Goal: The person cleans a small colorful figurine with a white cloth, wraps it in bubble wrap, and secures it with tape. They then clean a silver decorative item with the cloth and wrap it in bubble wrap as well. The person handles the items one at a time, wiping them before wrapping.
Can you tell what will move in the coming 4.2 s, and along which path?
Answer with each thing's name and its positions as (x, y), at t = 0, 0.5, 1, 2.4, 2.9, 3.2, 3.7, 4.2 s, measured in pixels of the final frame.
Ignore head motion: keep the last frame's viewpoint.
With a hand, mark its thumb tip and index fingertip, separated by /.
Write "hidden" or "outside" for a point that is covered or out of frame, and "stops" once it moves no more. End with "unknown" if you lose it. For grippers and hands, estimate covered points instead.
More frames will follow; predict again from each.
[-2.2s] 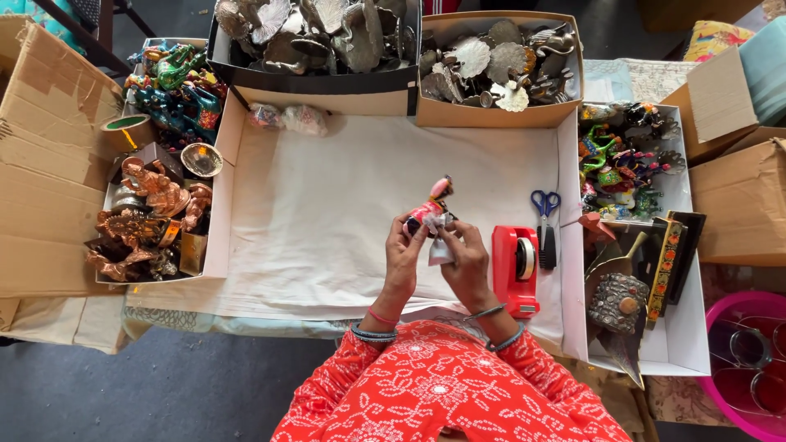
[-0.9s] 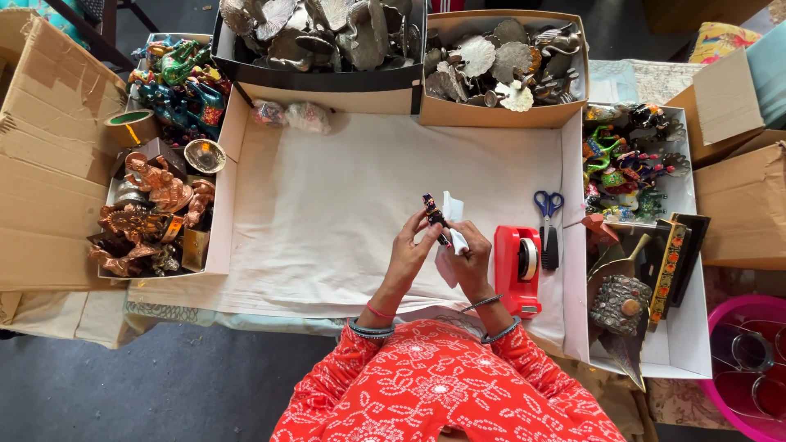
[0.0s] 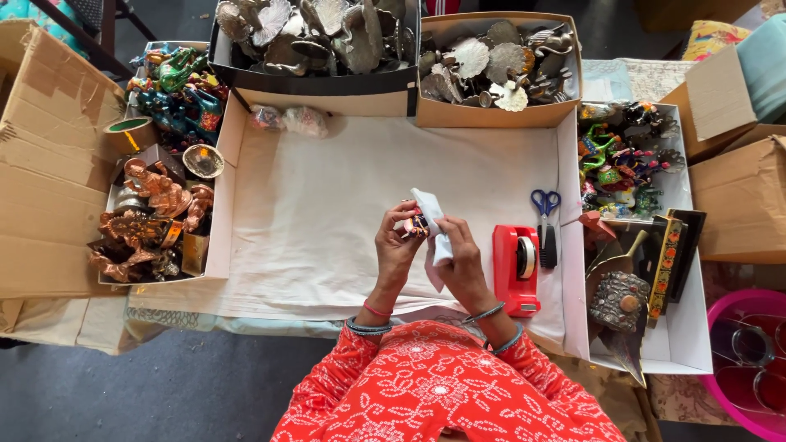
small pink and black horse figurine: (414, 225) (420, 211) (428, 225) (428, 227) (424, 222) (423, 197) (416, 197) (418, 209)
white cloth: (435, 233) (458, 252) (460, 241) (454, 243) (467, 249) (482, 277) (482, 299) (468, 292)
left hand: (429, 230)/(415, 213) (428, 231)/(419, 210) (425, 239)/(429, 213) (434, 229)/(430, 225) (426, 224)/(424, 215) (423, 205)/(419, 191) (413, 206)/(413, 191) (412, 213)/(411, 202)
right hand: (434, 246)/(437, 221) (460, 238)/(459, 236) (451, 221)/(449, 205) (462, 240)/(455, 217) (470, 244)/(462, 224) (480, 261)/(480, 248) (476, 280)/(478, 272) (463, 275)/(464, 266)

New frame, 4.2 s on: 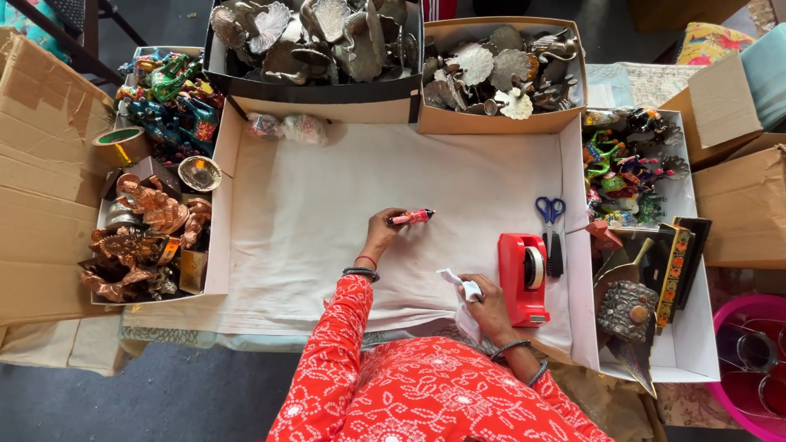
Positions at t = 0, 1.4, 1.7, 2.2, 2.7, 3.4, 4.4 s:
small pink and black horse figurine: (413, 217) (421, 181) (423, 185) (422, 187) (421, 182) (419, 181) (429, 178)
white cloth: (464, 303) (457, 250) stops
left hand: (407, 222)/(406, 210) (396, 236)/(397, 215) (396, 237)/(400, 217) (394, 235)/(398, 219) (395, 235)/(399, 218) (395, 235)/(399, 218) (410, 254)/(411, 231)
right hand: (459, 286)/(460, 277) (429, 190)/(423, 177) (431, 192)/(429, 177) (430, 197)/(427, 181) (426, 195)/(426, 173) (426, 196)/(426, 172) (473, 264)/(462, 245)

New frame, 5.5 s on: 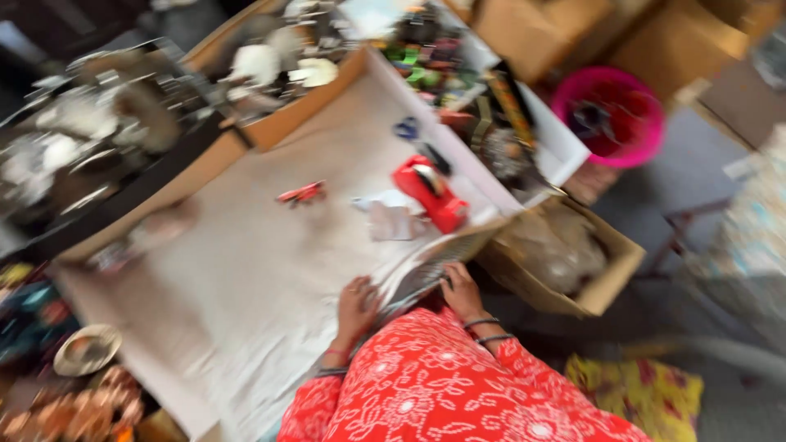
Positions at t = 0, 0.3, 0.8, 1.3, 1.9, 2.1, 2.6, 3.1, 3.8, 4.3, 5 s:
clear bubble wrap sheet: hidden hidden hidden (526, 282) (508, 274) (489, 280) (472, 258) (463, 253) (321, 249) (327, 275) (323, 271)
left hand: (379, 298)/(375, 286) (358, 255)/(360, 250) (410, 264)/(410, 260) (512, 302)/(512, 271) (482, 287)/(492, 278) (457, 274)/(467, 269) (420, 269)/(432, 262) (421, 269)/(430, 261) (316, 272)/(315, 258) (309, 293)/(316, 280) (304, 284)/(304, 266)
right hand: (442, 279)/(444, 265) (533, 264)/(533, 260) (540, 249)/(547, 244) (512, 293)/(515, 286) (511, 286)/(534, 262) (526, 279)/(529, 276) (556, 281)/(562, 273) (495, 290)/(498, 276) (574, 244)/(582, 235) (565, 225)/(571, 223) (514, 263)/(508, 266)

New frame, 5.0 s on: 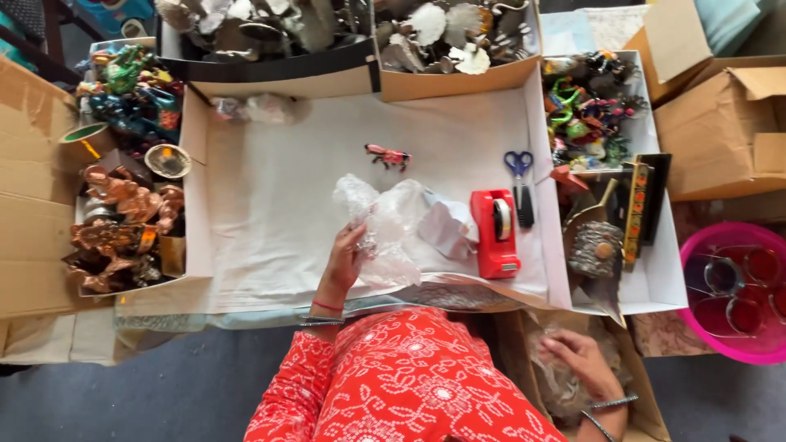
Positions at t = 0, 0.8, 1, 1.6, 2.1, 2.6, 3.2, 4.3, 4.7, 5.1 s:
clear bubble wrap sheet: (383, 226) (358, 212) (359, 207) (356, 189) (353, 196) (362, 207) (332, 214) (323, 195) (367, 183) (363, 193)
left hand: (362, 226)/(372, 211) (308, 209)/(321, 206) (307, 203)/(319, 201) (360, 219)/(355, 200) (348, 210)/(355, 215) (342, 216)/(342, 223) (340, 222)/(337, 222) (368, 242)/(361, 221) (357, 258)/(343, 227) (298, 213)/(305, 213)
right hand: (550, 342)/(542, 341) (416, 198)/(418, 191) (419, 191)/(420, 187) (395, 187)/(393, 185) (347, 208)/(355, 179) (383, 190)/(385, 186) (354, 218)/(362, 207) (348, 223)/(360, 188) (402, 176)/(390, 173) (401, 181)/(382, 180)

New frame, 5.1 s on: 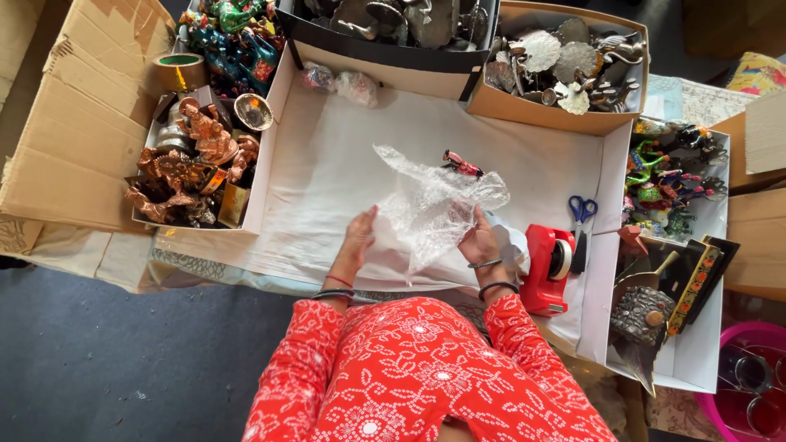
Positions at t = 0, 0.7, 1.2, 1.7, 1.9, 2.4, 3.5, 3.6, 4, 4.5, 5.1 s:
small pink and black horse figurine: (463, 165) (463, 165) (463, 165) (463, 165) (463, 165) (463, 165) (473, 195) (499, 202) (598, 202) (585, 196) (474, 212)
clear bubble wrap sheet: (436, 206) (415, 220) (415, 220) (405, 200) (402, 197) (396, 198) (405, 208) (407, 208) (410, 211) (418, 207) (403, 208)
left hand: (371, 211)/(372, 210) (369, 209)/(366, 190) (374, 232)/(370, 208) (395, 246)/(401, 223) (396, 251)/(398, 236) (374, 223)/(376, 218) (414, 263)/(406, 214) (414, 264)/(406, 214) (418, 262)/(410, 212) (426, 262)/(412, 209) (416, 264)/(417, 212)
right hand: (479, 205)/(459, 198) (446, 241)/(446, 228) (457, 242)/(464, 232) (407, 232)/(399, 224) (417, 223)/(414, 201) (414, 241)/(423, 205) (470, 213)/(471, 193) (494, 210)/(499, 200) (593, 209)/(583, 205) (576, 208)/(573, 201) (476, 218)/(477, 216)

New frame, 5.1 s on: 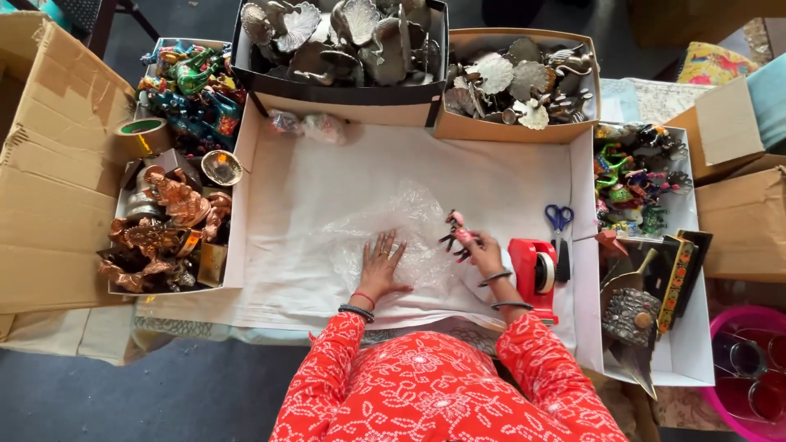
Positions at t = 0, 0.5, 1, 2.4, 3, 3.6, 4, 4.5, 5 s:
small pink and black horse figurine: (461, 235) (626, 199) (608, 201) stops
white cloth: (479, 275) (479, 275) (479, 275) (473, 233) (471, 233) (473, 227) (453, 211) (483, 202) (436, 234)
clear bubble wrap sheet: (391, 238) (392, 240) (310, 235) (287, 259) stops
silver peacock ornament: hidden hidden (358, 29) (380, 20) (380, 26) (410, 204) (429, 237) (425, 233) (421, 228)
left hand: (411, 292)/(405, 239) (410, 290)/(404, 242) (343, 271)/(319, 231) (405, 48)/(392, 20) (408, 38)/(405, 23) (398, 203)/(392, 206) (401, 237)/(395, 235) (424, 250)/(413, 237) (424, 254)/(408, 237)
right hand: (463, 237)/(465, 235) (622, 200)/(635, 198) (601, 211)/(614, 208) (467, 246)/(475, 227) (465, 248)/(473, 229) (476, 229)/(479, 221) (442, 228)/(451, 227) (477, 215)/(484, 211) (435, 250)/(427, 235)

